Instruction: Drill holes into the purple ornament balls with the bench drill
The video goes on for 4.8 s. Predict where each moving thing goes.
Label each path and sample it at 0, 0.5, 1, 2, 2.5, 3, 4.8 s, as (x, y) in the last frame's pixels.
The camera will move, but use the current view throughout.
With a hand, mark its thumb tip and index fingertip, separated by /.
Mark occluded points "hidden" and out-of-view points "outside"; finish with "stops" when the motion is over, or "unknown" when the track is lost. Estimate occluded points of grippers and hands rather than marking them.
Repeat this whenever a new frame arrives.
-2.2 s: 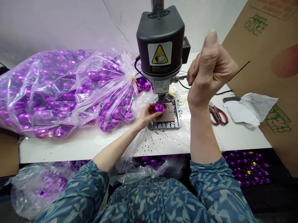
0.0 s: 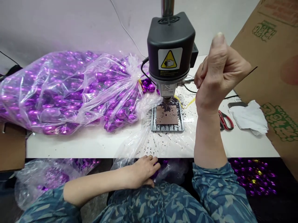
purple ornament ball: hidden hidden (153, 97) (164, 112) (167, 112) (167, 112) hidden
right hand: (221, 35)/(202, 79) (225, 37)/(202, 82) (222, 43)/(201, 88) (222, 52)/(199, 85) (225, 54)/(201, 92) (214, 82)/(197, 106) (223, 45)/(202, 86)

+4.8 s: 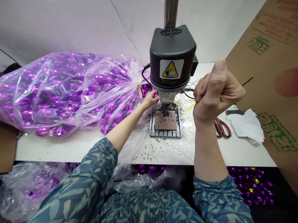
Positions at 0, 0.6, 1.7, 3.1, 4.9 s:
purple ornament ball: hidden (157, 114) (165, 116) (166, 117) hidden
right hand: (222, 62)/(201, 96) (220, 66)/(201, 98) (223, 71)/(200, 100) (209, 99)/(197, 116) (224, 53)/(199, 91)

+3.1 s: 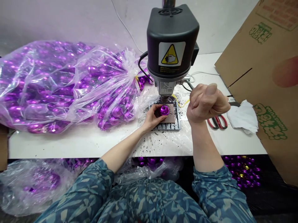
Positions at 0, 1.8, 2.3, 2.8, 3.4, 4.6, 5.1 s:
drill press feed lever: (189, 84) (193, 77) (192, 80) (194, 81) (195, 81) (190, 86) (191, 82)
purple ornament ball: hidden (145, 84) (150, 108) (158, 110) (161, 110) (164, 111) (164, 110)
left hand: (169, 116)/(162, 107) (149, 86)/(148, 83) (154, 113)/(149, 103) (159, 115)/(158, 106) (163, 116)/(160, 107) (167, 117)/(162, 106) (167, 116)/(162, 106)
right hand: (211, 88)/(197, 107) (232, 30)/(201, 80) (235, 37)/(203, 81) (234, 42)/(202, 82) (238, 46)/(204, 83) (212, 88)/(194, 107) (224, 58)/(199, 90)

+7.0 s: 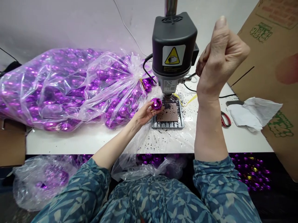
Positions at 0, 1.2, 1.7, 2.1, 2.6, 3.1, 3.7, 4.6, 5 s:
drill press feed lever: (192, 76) (193, 78) (190, 82) (190, 85) (192, 75) (191, 75) (193, 77) stops
purple ornament ball: (156, 104) (167, 109) (168, 110) (168, 110) (163, 127) hidden hidden hidden hidden
purple ornament ball: hidden hidden hidden hidden hidden hidden (158, 102) (167, 108) (168, 110)
left hand: (155, 100)/(156, 101) (170, 115)/(165, 105) (170, 115)/(165, 106) (170, 115)/(165, 105) (165, 134)/(165, 125) (150, 95)/(154, 92) (158, 101)/(156, 96) (168, 113)/(164, 105) (170, 116)/(166, 106)
right hand: (221, 14)/(205, 63) (220, 36)/(202, 80) (213, 81)/(197, 103) (204, 94)/(195, 109) (224, 21)/(204, 64) (225, 31)/(203, 70) (234, 36)/(204, 76) (230, 42)/(204, 77) (231, 48)/(203, 82)

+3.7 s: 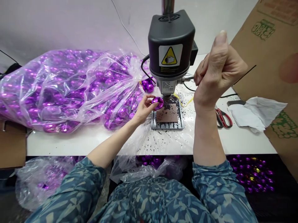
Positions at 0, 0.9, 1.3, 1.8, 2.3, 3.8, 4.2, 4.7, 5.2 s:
drill press feed lever: (190, 78) (191, 79) (191, 78) (189, 81) (190, 84) (193, 75) stops
purple ornament ball: (157, 103) (166, 109) (167, 111) (167, 110) (167, 111) hidden hidden hidden hidden
purple ornament ball: hidden (151, 88) (151, 88) (151, 88) (151, 88) (152, 92) (160, 109) (166, 110) (168, 109)
left hand: (157, 102)/(155, 97) (168, 114)/(163, 106) (169, 116)/(165, 106) (169, 116)/(165, 106) (169, 116)/(165, 106) (154, 98)/(153, 89) (159, 112)/(158, 106) (167, 115)/(165, 105) (170, 115)/(167, 105)
right hand: (233, 34)/(202, 76) (228, 41)/(203, 78) (230, 47)/(202, 82) (216, 76)/(199, 100) (206, 91)/(195, 108) (223, 30)/(200, 76) (226, 36)/(201, 77) (225, 36)/(201, 77) (224, 38)/(202, 78)

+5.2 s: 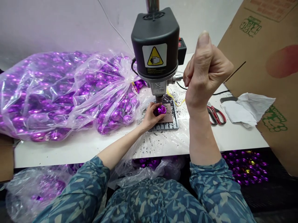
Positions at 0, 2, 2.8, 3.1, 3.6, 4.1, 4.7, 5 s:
purple ornament ball: hidden hidden (142, 88) (145, 101) (150, 111) (154, 108) (160, 108) (162, 111)
left hand: (165, 115)/(161, 105) (149, 167)/(153, 162) (145, 88)/(143, 83) (143, 95)/(145, 96) (151, 111)/(147, 104) (154, 107)/(150, 104) (162, 113)/(157, 104) (164, 116)/(159, 107)
right hand: (206, 34)/(190, 77) (204, 11)/(193, 67) (211, 11)/(192, 72) (217, 22)/(191, 73) (209, 28)/(190, 74) (222, 34)/(191, 77) (223, 41)/(191, 76) (204, 46)/(190, 83)

